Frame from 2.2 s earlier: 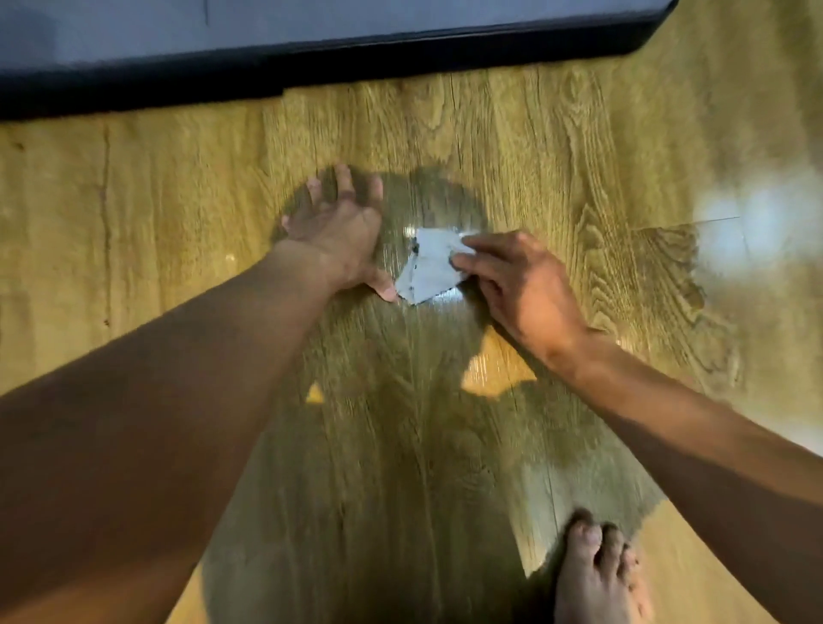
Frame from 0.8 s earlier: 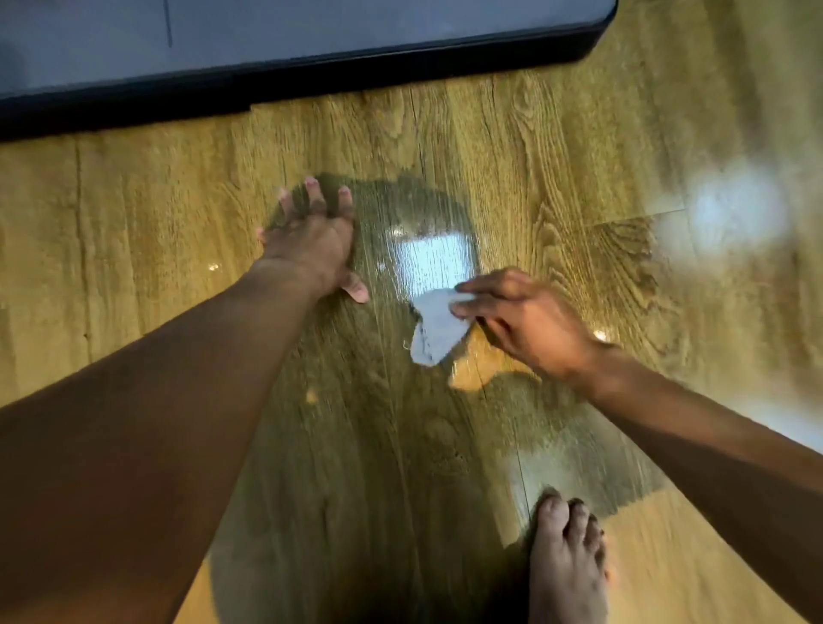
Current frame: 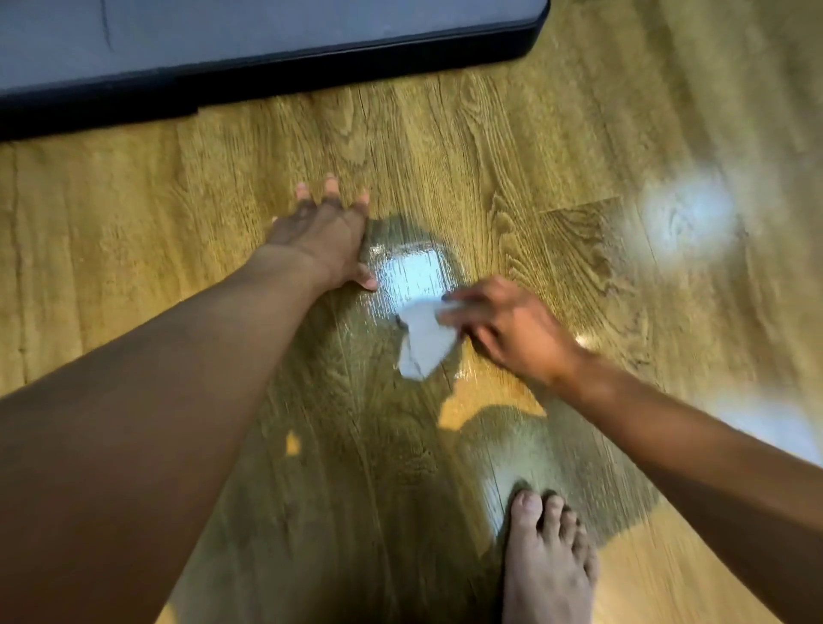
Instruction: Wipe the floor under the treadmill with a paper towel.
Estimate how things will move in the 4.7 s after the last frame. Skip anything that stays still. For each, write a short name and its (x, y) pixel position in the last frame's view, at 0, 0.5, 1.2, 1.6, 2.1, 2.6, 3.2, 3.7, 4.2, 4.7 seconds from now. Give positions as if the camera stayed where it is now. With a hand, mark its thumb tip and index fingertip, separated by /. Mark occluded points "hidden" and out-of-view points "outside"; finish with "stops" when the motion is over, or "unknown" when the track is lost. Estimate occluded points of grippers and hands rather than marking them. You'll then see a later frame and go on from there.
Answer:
white paper towel: (427, 336) (390, 146) (429, 182) (457, 279) (488, 345) (468, 180) (500, 161) (549, 330) (533, 221) (508, 104)
left hand: (368, 286)/(361, 189) (374, 289)/(355, 186) (386, 296)/(354, 192) (368, 285)/(353, 185) (378, 311)/(378, 204) (423, 256)/(409, 151) (430, 247)/(406, 152) (424, 263)/(408, 153) stops
right hand: (463, 318)/(443, 312) (423, 139)/(411, 128) (465, 171)/(450, 162) (495, 278)/(478, 264) (524, 320)/(506, 308) (500, 183)/(486, 167) (539, 183)/(521, 168) (584, 327)/(567, 313) (553, 260)/(535, 233) (531, 114)/(517, 94)

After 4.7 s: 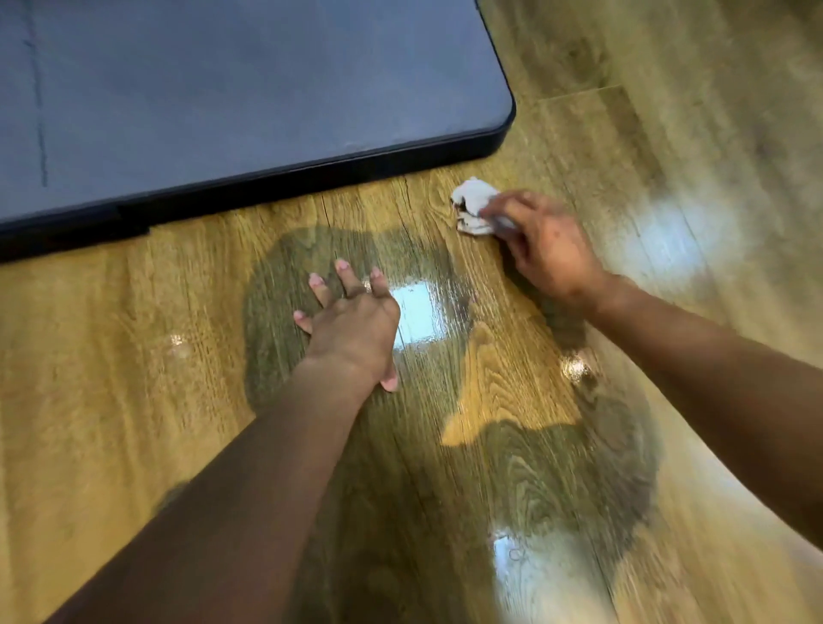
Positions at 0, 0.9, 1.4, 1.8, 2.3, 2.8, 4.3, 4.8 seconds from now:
white paper towel: (478, 207) (450, 299) (463, 450) (427, 436) (374, 332) (356, 202) (355, 461) (318, 465)
left hand: (390, 382)/(373, 265) (381, 385)/(365, 275) (331, 421)/(332, 302) (331, 430)/(293, 303) (333, 431)/(285, 300) (346, 435)/(287, 304) (246, 502)/(223, 357) (249, 494)/(217, 355)
right hand: (503, 218)/(487, 197) (475, 326)/(458, 303) (507, 496)/(474, 478) (457, 499)/(431, 477) (407, 348)/(386, 336) (372, 232)/(365, 218) (395, 501)/(368, 479) (356, 451)/(333, 439)

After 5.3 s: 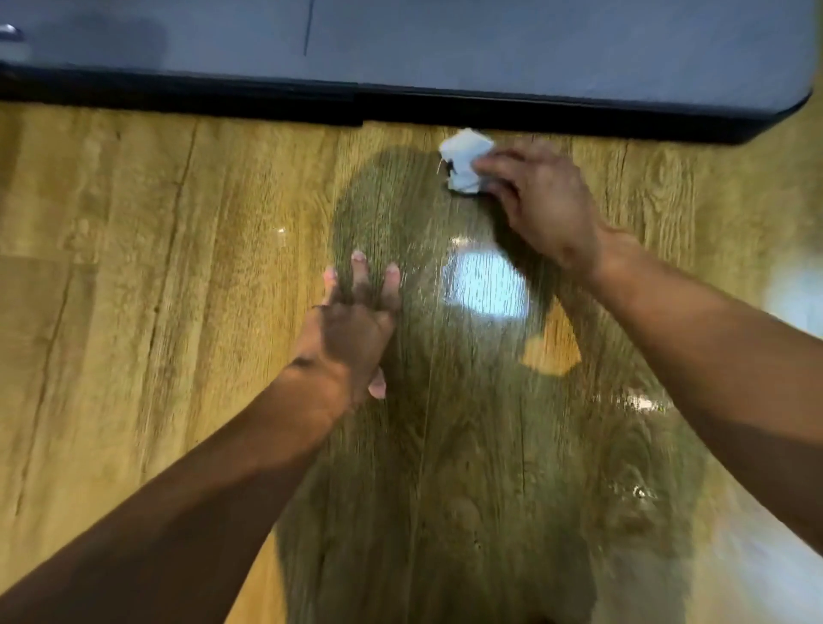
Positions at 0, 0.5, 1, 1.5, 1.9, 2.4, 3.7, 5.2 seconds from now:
white paper towel: (467, 160) (436, 154) (417, 335) (386, 470) (361, 423) (369, 210) (331, 409) (271, 311)
left hand: (388, 386)/(389, 259) (383, 384)/(388, 256) (366, 390)/(377, 266) (290, 396)/(312, 271) (294, 392)/(311, 268) (300, 391)/(309, 268) (260, 405)/(281, 298) (245, 385)/(234, 272)
right hand: (483, 180)/(475, 170) (464, 200)/(448, 184) (444, 379)/(427, 353) (428, 487)/(402, 465) (398, 428)/(374, 402) (408, 223)/(389, 212) (376, 416)/(348, 395) (309, 332)/(289, 320)

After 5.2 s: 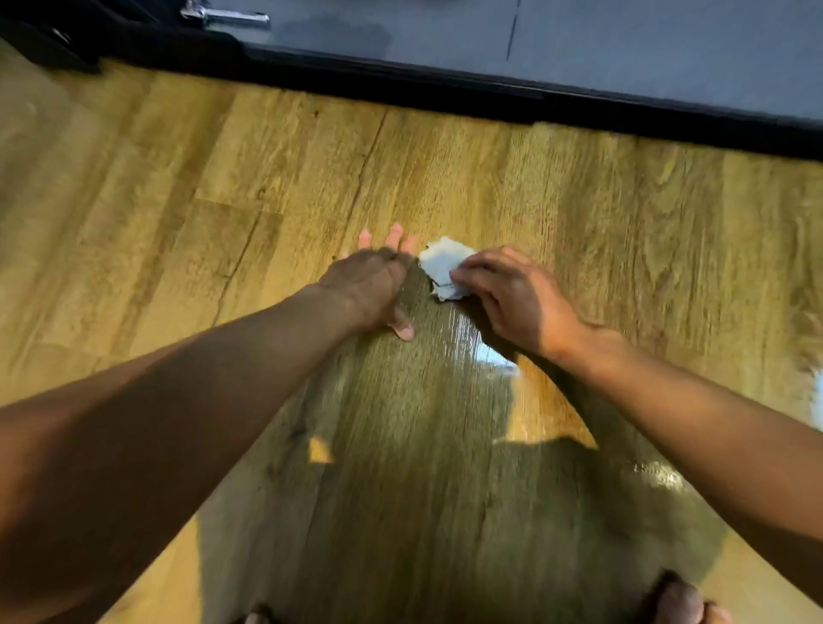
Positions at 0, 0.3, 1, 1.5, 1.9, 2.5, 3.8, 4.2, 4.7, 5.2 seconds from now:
white paper towel: (446, 268) (448, 296) (455, 242) (437, 155) (414, 220) (412, 284) (367, 193) (346, 243) (320, 312) (298, 233)
left hand: (407, 337)/(410, 233) (379, 351)/(401, 245) (372, 344)/(391, 231) (365, 338)/(390, 229) (366, 337)/(377, 223) (353, 338)/(370, 230) (321, 305)/(329, 201) (325, 300)/(310, 202) (275, 321)/(278, 225) (264, 266)/(274, 163)
right hand: (481, 290)/(460, 279) (475, 354)/(453, 333) (471, 268)/(458, 249) (457, 184)/(443, 174) (441, 248)/(423, 230) (436, 341)/(415, 314) (400, 216)/(379, 199) (375, 270)/(352, 253) (355, 324)/(338, 303) (327, 270)/(309, 246)

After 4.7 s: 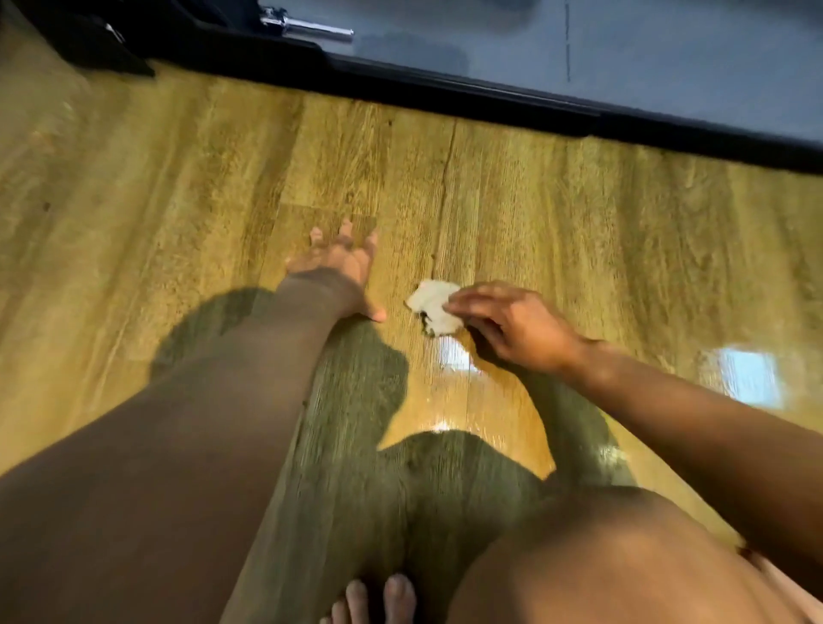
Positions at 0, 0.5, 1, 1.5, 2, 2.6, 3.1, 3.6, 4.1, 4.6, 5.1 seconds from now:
white paper towel: (435, 306) (401, 234) (379, 187) (382, 228) (383, 265) (350, 355) (311, 336) (336, 158) (333, 126) (309, 215) (313, 291)
left hand: (382, 320)/(374, 228) (362, 267)/(363, 169) (355, 263)/(340, 168) (354, 264)/(338, 171) (351, 262)/(339, 166) (290, 306)/(292, 217) (288, 316)/(284, 206) (288, 314)/(280, 207) stops
right hand: (474, 315)/(453, 297) (433, 267)/(411, 246) (419, 224)/(392, 196) (434, 250)/(399, 236) (428, 263)/(396, 251) (393, 396)/(359, 387) (355, 343)/(330, 334) (362, 167)/(352, 158) (360, 157)/(338, 139) (352, 246)/(321, 234) (362, 303)/(324, 288)

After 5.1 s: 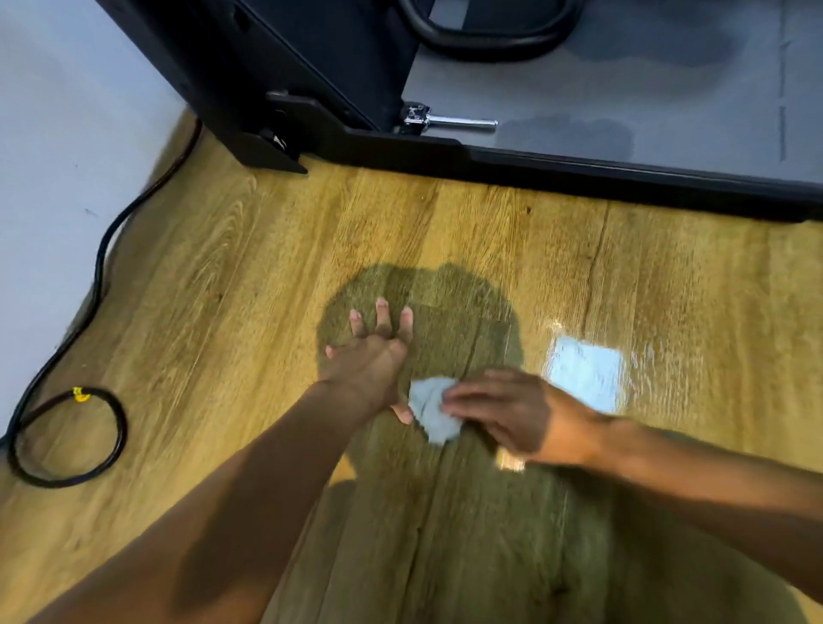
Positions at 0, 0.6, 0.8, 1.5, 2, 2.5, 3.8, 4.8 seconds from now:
white paper towel: (436, 408) (400, 352) (362, 402) (367, 300) (349, 357) (348, 332) (258, 376) (273, 186)
left hand: (406, 423)/(404, 307) (318, 405)/(335, 295) (323, 404)/(336, 292) (323, 401)/(332, 289) (325, 404)/(335, 290) (294, 371)/(302, 275) (213, 378)/(221, 290) (219, 378)/(201, 286)
right hand: (486, 426)/(447, 408) (436, 391)/(406, 363) (412, 410)/(371, 401) (426, 325)/(380, 302) (385, 373)/(351, 347) (366, 391)/(340, 363) (292, 401)/(266, 384) (300, 191)/(286, 176)

